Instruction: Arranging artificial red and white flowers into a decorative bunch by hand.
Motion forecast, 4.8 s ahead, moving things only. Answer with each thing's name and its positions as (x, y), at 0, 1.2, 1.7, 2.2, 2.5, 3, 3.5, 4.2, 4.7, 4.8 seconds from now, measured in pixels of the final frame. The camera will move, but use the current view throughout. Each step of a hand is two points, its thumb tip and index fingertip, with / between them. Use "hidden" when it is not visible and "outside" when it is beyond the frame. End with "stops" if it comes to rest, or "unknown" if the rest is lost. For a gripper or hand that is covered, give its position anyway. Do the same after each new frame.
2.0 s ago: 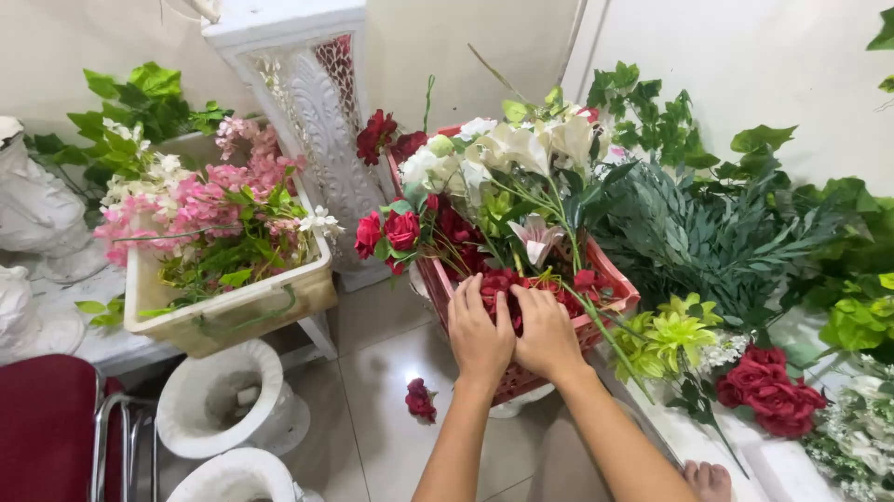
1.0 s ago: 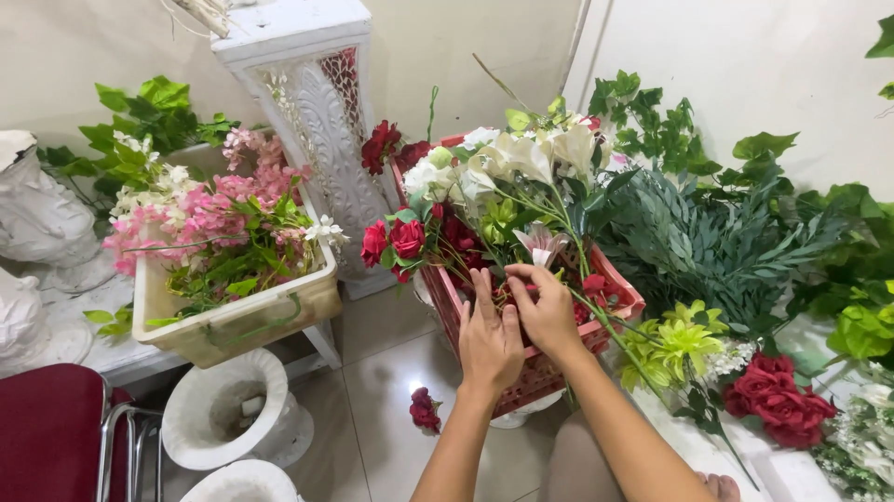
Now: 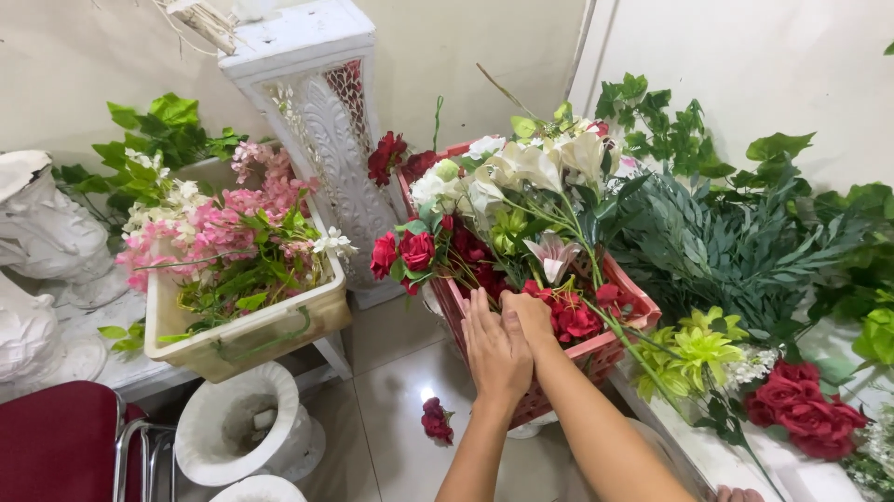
long-stemmed red rose bunch: (416, 259) (528, 102) (588, 141) (624, 180) (792, 156) outside outside outside outside outside
left hand: (511, 312)/(480, 287) (536, 275)/(519, 252) (564, 296)/(547, 271) (585, 304)/(555, 279) (731, 312)/(716, 272) outside outside outside outside outside
right hand: (508, 310)/(503, 306) (550, 207)/(541, 219) (580, 235)/(578, 242) (626, 275)/(618, 278) (718, 282)/(704, 282) outside outside outside outside outside

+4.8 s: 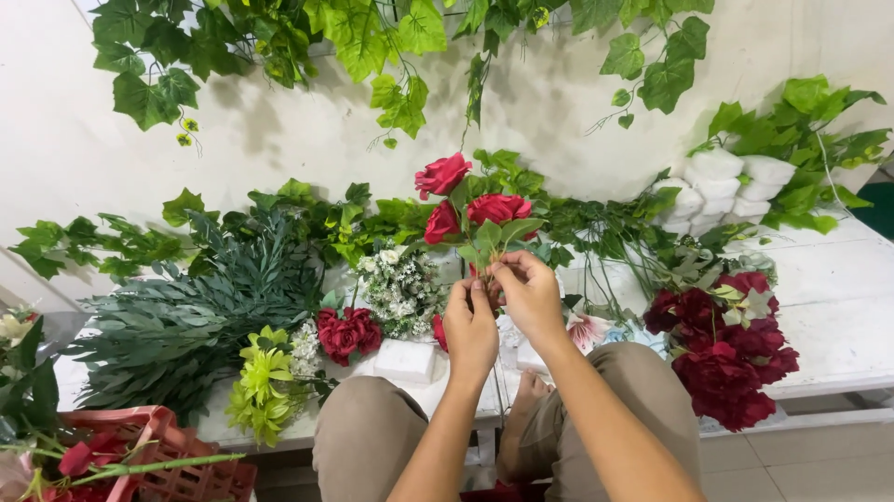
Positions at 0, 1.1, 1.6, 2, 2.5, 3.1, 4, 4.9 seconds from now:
long-stemmed red rose bunch: (478, 231) (477, 242) (482, 246) (480, 248) (492, 251) (490, 254) (488, 250) (487, 243)
left hand: (473, 285)/(488, 286) (479, 292)/(486, 291) (475, 297)/(481, 297) (474, 295)/(467, 284) (496, 301)/(501, 302) (499, 303)/(505, 306) (502, 302)/(502, 304) (506, 300)/(510, 299)
right hand: (496, 268)/(493, 265) (491, 271)/(489, 267) (495, 278)/(487, 273) (498, 280)/(494, 275) (504, 286)/(498, 272) (500, 288)/(498, 278) (512, 257)/(515, 273) (521, 258)/(524, 265)

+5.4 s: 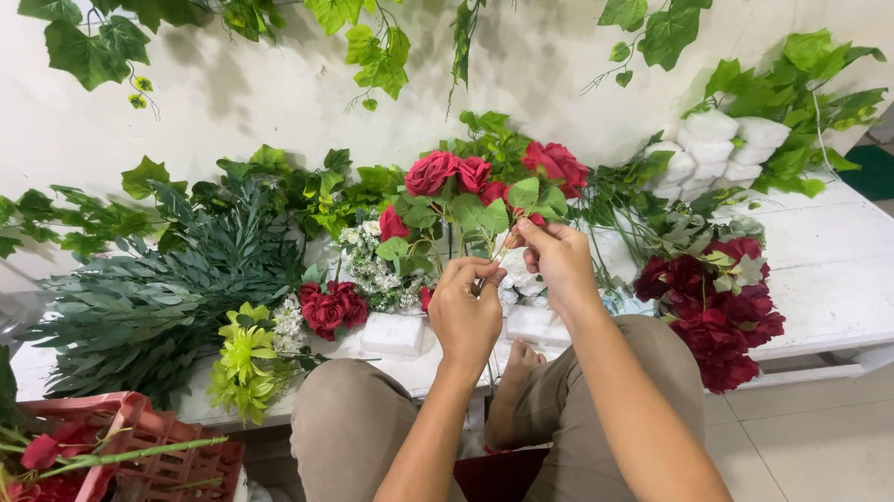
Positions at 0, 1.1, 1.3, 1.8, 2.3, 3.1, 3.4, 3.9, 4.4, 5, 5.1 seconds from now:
left hand: (502, 271)/(500, 269) (443, 242)/(443, 240) (436, 243)/(438, 241) (460, 248)/(445, 249) (481, 255)/(443, 249) (496, 272)/(471, 251) (500, 275)/(471, 252) (503, 279)/(472, 254) (488, 270)/(467, 252) (462, 266)/(478, 256) (455, 269)/(470, 257)
right hand: (524, 222)/(518, 230) (484, 263)/(483, 274) (486, 263)/(488, 257) (493, 254)/(506, 238) (496, 243)/(503, 230) (498, 229)/(501, 240) (499, 231)/(499, 237) (498, 237)/(495, 241) (498, 240)/(505, 268) (497, 249)/(500, 234) (501, 247)/(501, 230)

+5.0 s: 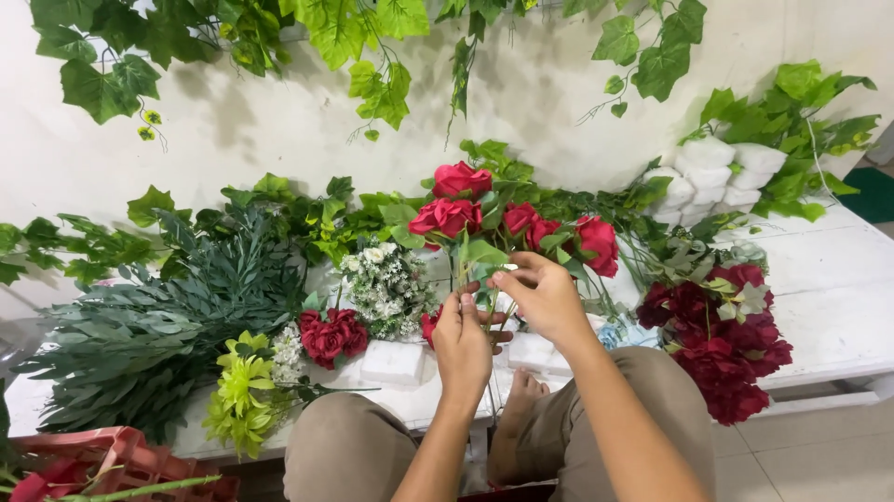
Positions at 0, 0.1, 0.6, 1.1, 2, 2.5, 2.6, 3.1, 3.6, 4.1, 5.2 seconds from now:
long-stemmed red rose bunch: (493, 237) (490, 239) (498, 235) (501, 236) (514, 236) (518, 237) (512, 238) (486, 236) (528, 206) (539, 183) (579, 183)
left hand: (462, 296)/(479, 286) (455, 298)/(470, 286) (471, 294)/(461, 282) (491, 295)/(499, 314) (492, 298)/(508, 331) (488, 297)/(510, 316) (486, 298)/(498, 300) (471, 292)/(473, 287) (505, 326)/(504, 317) (496, 323)/(502, 328) (510, 338)/(517, 345)
right hand: (497, 278)/(500, 263) (501, 276)/(501, 259) (493, 275)/(498, 262) (495, 275)/(499, 259) (498, 277)/(493, 258) (491, 277)/(492, 262) (489, 277)/(490, 257) (481, 273)/(487, 279) (501, 236)/(496, 239) (512, 193)/(511, 202) (547, 191)/(551, 200)

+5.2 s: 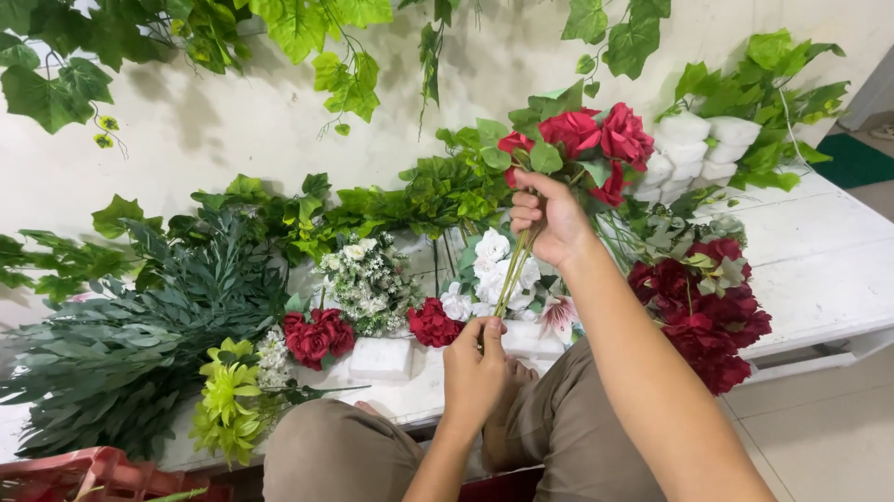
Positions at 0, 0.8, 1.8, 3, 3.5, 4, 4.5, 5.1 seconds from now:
long-stemmed red rose bunch: (556, 165) (518, 160) (486, 152) (478, 169) (502, 159) (488, 161) stops
left hand: (495, 326)/(503, 333) (483, 308)/(514, 329) (470, 306)/(491, 303) (470, 311)/(486, 315) (480, 311)/(499, 318) (480, 307)/(489, 305) (477, 307)/(493, 324) (474, 304)/(492, 315)
right hand: (525, 174)/(530, 184) (502, 182)/(491, 198) (503, 195)/(490, 188) (511, 193)/(503, 196) (501, 180)/(489, 207) (489, 201)/(490, 200) (507, 199)/(491, 192) (509, 189)/(493, 198)

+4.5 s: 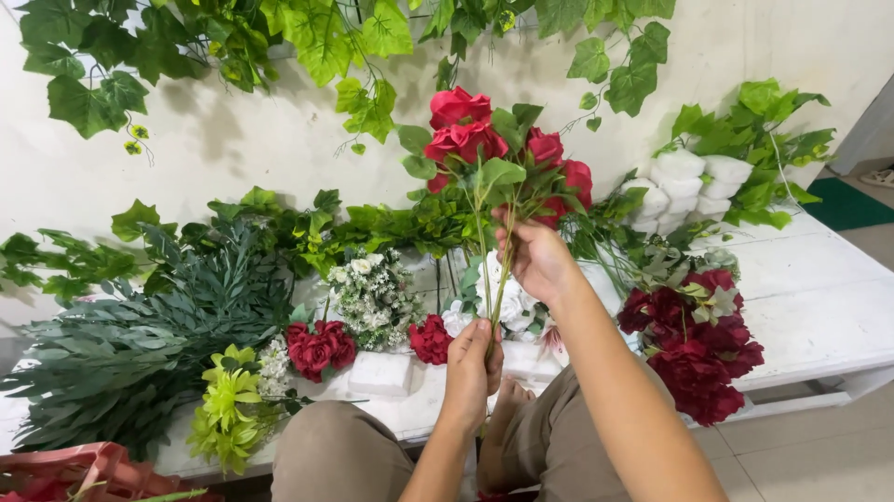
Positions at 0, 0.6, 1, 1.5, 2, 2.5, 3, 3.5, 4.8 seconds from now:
long-stemmed red rose bunch: (493, 184) (498, 188) (493, 188) (488, 182) (504, 188) (499, 188) (495, 185) (486, 192) (476, 195)
right hand: (512, 222)/(497, 215) (514, 213)/(498, 221) (513, 216)/(512, 222) (511, 216)/(509, 219) (517, 202)/(515, 210) (517, 204)/(526, 226) (516, 207)/(528, 214) (527, 215)/(520, 215) (510, 217)/(506, 219)

